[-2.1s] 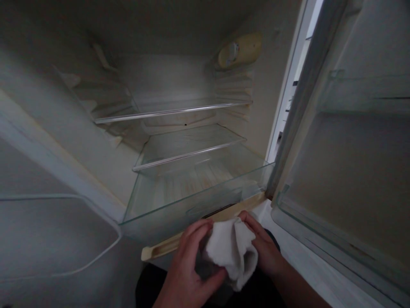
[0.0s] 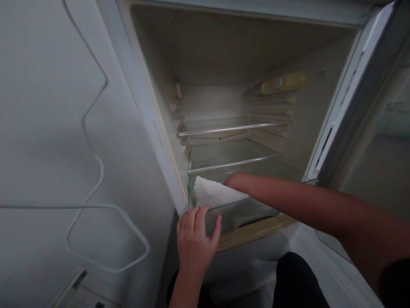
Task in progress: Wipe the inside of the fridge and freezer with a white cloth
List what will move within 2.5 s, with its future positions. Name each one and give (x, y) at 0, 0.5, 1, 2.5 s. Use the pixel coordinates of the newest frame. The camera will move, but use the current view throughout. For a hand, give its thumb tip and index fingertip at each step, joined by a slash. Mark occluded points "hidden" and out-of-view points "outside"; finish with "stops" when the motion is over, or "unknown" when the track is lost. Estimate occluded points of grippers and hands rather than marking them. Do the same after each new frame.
white cloth: hidden (219, 206) (223, 196) (223, 191)

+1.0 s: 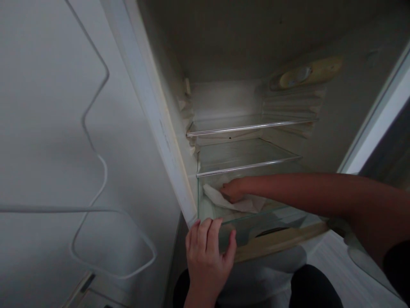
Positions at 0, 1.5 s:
right hand: (230, 203)/(221, 196) (228, 205)/(224, 185)

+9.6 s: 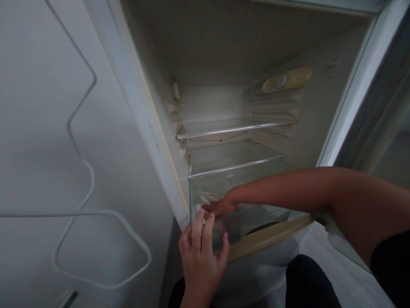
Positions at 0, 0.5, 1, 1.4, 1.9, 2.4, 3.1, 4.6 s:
white cloth: hidden hidden (222, 224) (244, 211) (276, 191) (292, 196) (267, 175) (268, 181)
clear plastic crisper drawer: (247, 207) (247, 207) (247, 207) (247, 207) (247, 207) (247, 207) (235, 173) (233, 172)
left hand: (221, 233)/(212, 217) (222, 231)/(213, 216) (220, 232)/(212, 216) (220, 233)/(212, 216) (222, 236)/(213, 216) (238, 241)/(231, 223) (232, 202)/(221, 185) (231, 241)/(222, 220)

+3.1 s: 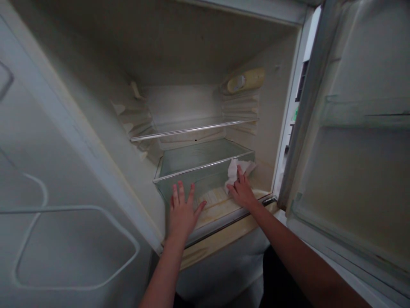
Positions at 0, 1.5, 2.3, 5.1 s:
white cloth: (238, 173) (242, 178) (189, 215) hidden
left hand: (202, 202)/(192, 187) (204, 241)/(194, 222) (199, 242)/(187, 224) (353, 278)/(384, 285)
right hand: (229, 186)/(229, 185) (228, 182)/(241, 168) (182, 229)/(183, 216) unknown

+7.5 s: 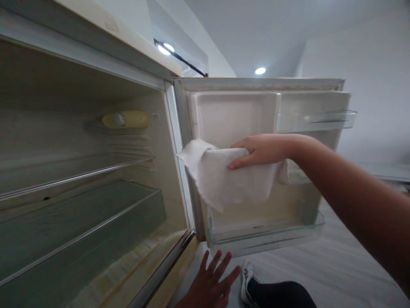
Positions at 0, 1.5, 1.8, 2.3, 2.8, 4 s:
white cloth: (227, 173) (239, 160) (248, 157) hidden hidden (225, 138)
fridge door with clear bins: (263, 167) (247, 157) (244, 159) (255, 161) (269, 164) (259, 165)
left hand: (228, 284)/(239, 270) (232, 287)/(243, 272) (231, 282)/(240, 265) (229, 280)/(235, 264) (220, 268)/(225, 255) (222, 265)/(225, 253)
right hand: (228, 169)/(230, 164) (257, 153)/(254, 149) (253, 152)/(249, 149) unknown

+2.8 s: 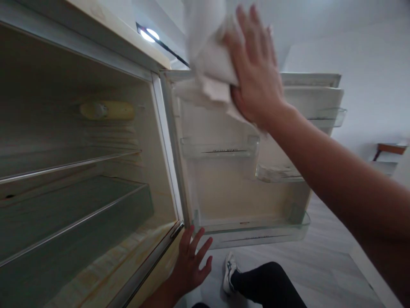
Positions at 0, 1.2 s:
fridge door with clear bins: (253, 158) (245, 159)

